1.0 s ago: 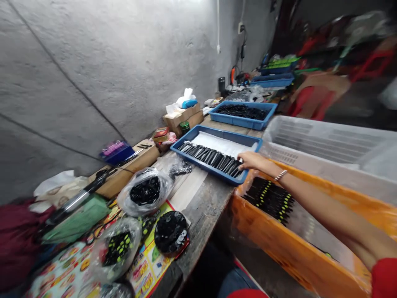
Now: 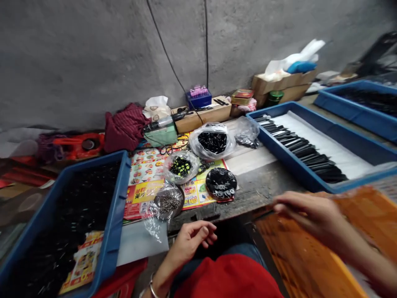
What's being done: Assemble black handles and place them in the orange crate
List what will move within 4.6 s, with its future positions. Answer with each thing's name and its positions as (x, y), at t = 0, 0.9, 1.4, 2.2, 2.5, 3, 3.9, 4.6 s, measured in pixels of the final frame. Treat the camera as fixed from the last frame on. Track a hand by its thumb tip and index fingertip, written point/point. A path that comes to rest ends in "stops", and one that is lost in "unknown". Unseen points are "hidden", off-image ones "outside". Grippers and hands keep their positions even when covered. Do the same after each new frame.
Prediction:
long tapered black handle: (267, 209) (222, 233) (232, 218) (255, 238) (252, 239) (250, 238) (246, 242) (243, 242)
left hand: (210, 228)/(215, 231) (207, 236)/(210, 248) (219, 218)/(223, 222) (217, 182)/(221, 179) (222, 181)/(225, 179) (218, 182)/(223, 180) (203, 196)/(208, 195) (208, 199)/(211, 197)
right hand: (277, 209)/(274, 208) (227, 224)/(232, 233) (246, 214)/(241, 213) (250, 217)/(242, 219) (244, 218)/(235, 225) (242, 223)/(234, 225) (237, 227)/(230, 229) (235, 228)/(228, 231)

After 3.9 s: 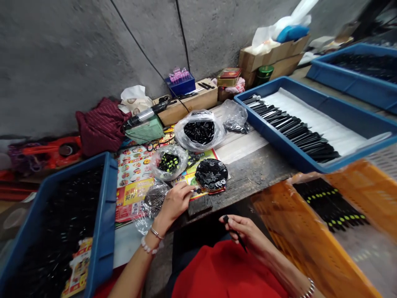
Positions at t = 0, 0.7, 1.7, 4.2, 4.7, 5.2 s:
short black plastic handle piece: hidden hidden hidden hidden (59, 241) (126, 251)
left hand: (192, 192)/(198, 190) (198, 193)/(202, 192) (202, 218)/(202, 215) (90, 233)/(96, 225) (72, 237)/(74, 229) (134, 251)/(137, 236)

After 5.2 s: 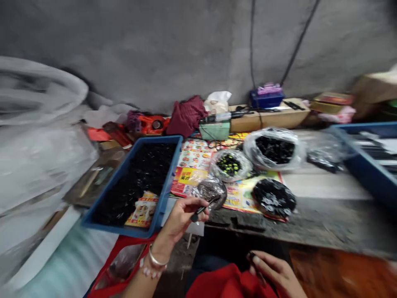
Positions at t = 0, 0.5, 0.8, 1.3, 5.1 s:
long tapered black handle: hidden (275, 256) (274, 257) (272, 260) (307, 184)
short black plastic handle piece: (200, 212) (252, 242) (251, 244) (253, 237) hidden
left hand: (208, 216)/(207, 206) (252, 248)/(254, 247) (256, 251)/(259, 252) (256, 243)/(259, 239) (316, 172)/(318, 188)

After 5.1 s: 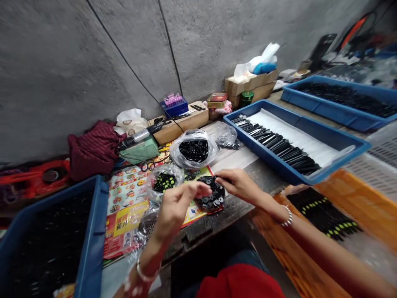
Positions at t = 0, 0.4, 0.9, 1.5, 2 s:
long tapered black handle: (220, 180) (220, 173) (218, 179) (217, 165) (222, 165)
left hand: (198, 188)/(210, 196) (202, 173)/(207, 177) unknown
right hand: (216, 181)/(213, 182) (214, 176)/(210, 176) (216, 180)/(212, 180) (216, 167)/(212, 168) (220, 166)/(217, 168)

